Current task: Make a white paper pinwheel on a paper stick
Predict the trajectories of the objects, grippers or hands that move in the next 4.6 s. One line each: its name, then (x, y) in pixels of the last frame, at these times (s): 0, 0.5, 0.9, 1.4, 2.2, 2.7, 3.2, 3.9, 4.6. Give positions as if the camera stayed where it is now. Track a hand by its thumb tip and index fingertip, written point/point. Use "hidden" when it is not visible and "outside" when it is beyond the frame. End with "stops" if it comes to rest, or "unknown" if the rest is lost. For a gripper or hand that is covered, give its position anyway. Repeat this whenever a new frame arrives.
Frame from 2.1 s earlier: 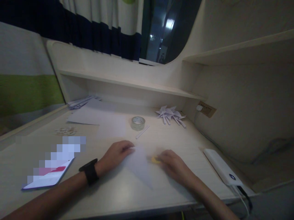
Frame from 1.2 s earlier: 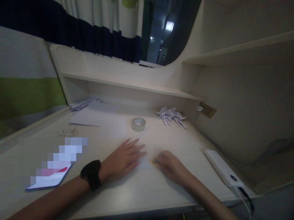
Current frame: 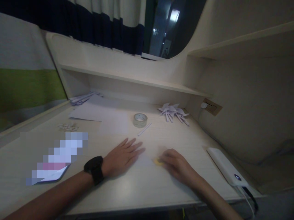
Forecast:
white square paper sheet: (142, 161) (142, 161) (144, 162) (143, 161) (135, 154) (135, 156) (136, 156) (136, 155) (134, 142)
yellow utility knife: (160, 163) (160, 165) (160, 164) (160, 163) (176, 149) (184, 150) stops
left hand: (138, 158)/(145, 151) (138, 158)/(146, 150) (139, 160)/(146, 150) (138, 158)/(146, 150) (129, 155)/(132, 139) (124, 162)/(130, 148) (124, 163)/(130, 149) (127, 164)/(132, 145) (124, 135)/(130, 136)
right hand: (166, 164)/(160, 163) (165, 166)/(161, 165) (165, 166)/(161, 166) (166, 163)/(159, 162) (177, 150)/(172, 145) (137, 144)/(136, 145) (134, 141)/(135, 145) (138, 150)/(135, 137) (150, 131)/(152, 124)

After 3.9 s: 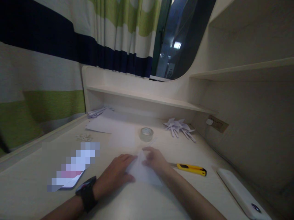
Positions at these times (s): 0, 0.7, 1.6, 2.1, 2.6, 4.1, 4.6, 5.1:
white square paper sheet: (142, 169) (142, 156) (133, 170) (141, 161) (147, 165) (149, 163) (146, 170) (148, 174)
left hand: (134, 178)/(138, 159) (133, 148)/(138, 150) (134, 152)/(137, 153) (139, 147)/(138, 140) (140, 151)/(140, 153) (136, 146)/(136, 149) (133, 154)/(131, 156) (147, 175)/(151, 171)
right hand: (144, 164)/(142, 151) (157, 145)/(158, 139) (152, 170)/(142, 153) (145, 158)/(145, 158) (159, 147)/(152, 143) (155, 146)/(157, 146) (156, 157)/(154, 147) (153, 161)/(155, 163)

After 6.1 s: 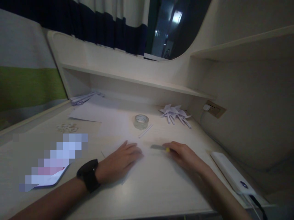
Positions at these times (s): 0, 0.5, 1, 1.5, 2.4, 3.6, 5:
white square paper sheet: (126, 160) (124, 158) (124, 158) (124, 158) (123, 159) (123, 160) (121, 155)
yellow utility knife: (171, 150) (175, 146) (174, 145) (174, 142) (172, 141) (174, 143) (167, 140)
left hand: (137, 161)/(146, 159) (138, 161)/(147, 160) (138, 161)/(146, 160) (137, 161)/(146, 161) (136, 161)/(146, 158) (138, 167)/(146, 160) (136, 157)/(143, 156)
right hand: (171, 153)/(164, 148) (169, 150)/(159, 145) (168, 151)/(159, 146) (167, 148)/(158, 144) (165, 149)/(158, 145) (166, 150)/(158, 146) (162, 146)/(154, 141)

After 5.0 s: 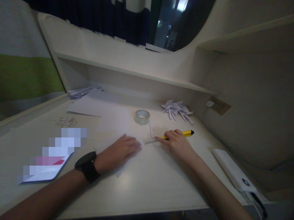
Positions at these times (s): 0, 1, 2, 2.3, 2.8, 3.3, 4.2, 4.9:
left hand: (137, 153)/(144, 152) (137, 151)/(144, 152) (137, 151)/(144, 152) (136, 152)/(144, 152) (135, 153)/(144, 152) (131, 150)/(136, 159) (138, 151)/(140, 150) (138, 152)/(140, 149)
right hand: (164, 142)/(156, 138) (163, 142)/(155, 138) (163, 142)/(155, 138) (163, 142)/(155, 138) (164, 143)/(155, 138) (170, 141)/(158, 133) (163, 144)/(154, 138) (163, 144)/(154, 138)

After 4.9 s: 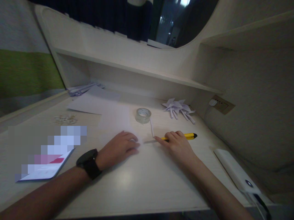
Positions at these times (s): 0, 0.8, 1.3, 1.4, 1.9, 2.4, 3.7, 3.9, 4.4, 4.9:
left hand: (138, 151)/(141, 148) (138, 151)/(140, 148) (138, 151)/(140, 148) (138, 151)/(140, 148) (138, 151)/(141, 149) (138, 148)/(140, 147) (137, 156)/(145, 154) stops
right hand: (164, 143)/(156, 137) (164, 142)/(155, 137) (164, 143)/(156, 138) (164, 144)/(156, 137) (166, 142)/(156, 137) (173, 139)/(161, 131) (167, 144)/(158, 138) stops

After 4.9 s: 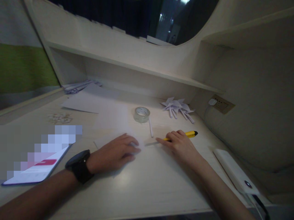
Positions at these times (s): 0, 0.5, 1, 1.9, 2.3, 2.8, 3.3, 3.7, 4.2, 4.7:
white square paper sheet: (119, 151) (119, 151) (119, 151) (119, 151) (121, 159) (128, 155) stops
left hand: (135, 157)/(143, 154) (134, 157)/(143, 154) (133, 157)/(142, 154) (134, 157)/(143, 154) (136, 150)/(141, 138) (141, 159)/(140, 140) (135, 159)/(140, 141) (133, 129)/(126, 126) (37, 118)/(41, 116) (47, 119)/(54, 115)
right hand: (166, 144)/(157, 139) (166, 144)/(157, 138) (166, 144)/(157, 139) (170, 142)/(158, 137) (173, 136)/(171, 132) (171, 135)/(168, 132) (171, 134)/(168, 131) (167, 134)/(164, 129) (165, 139)/(162, 135) (167, 137)/(164, 134)

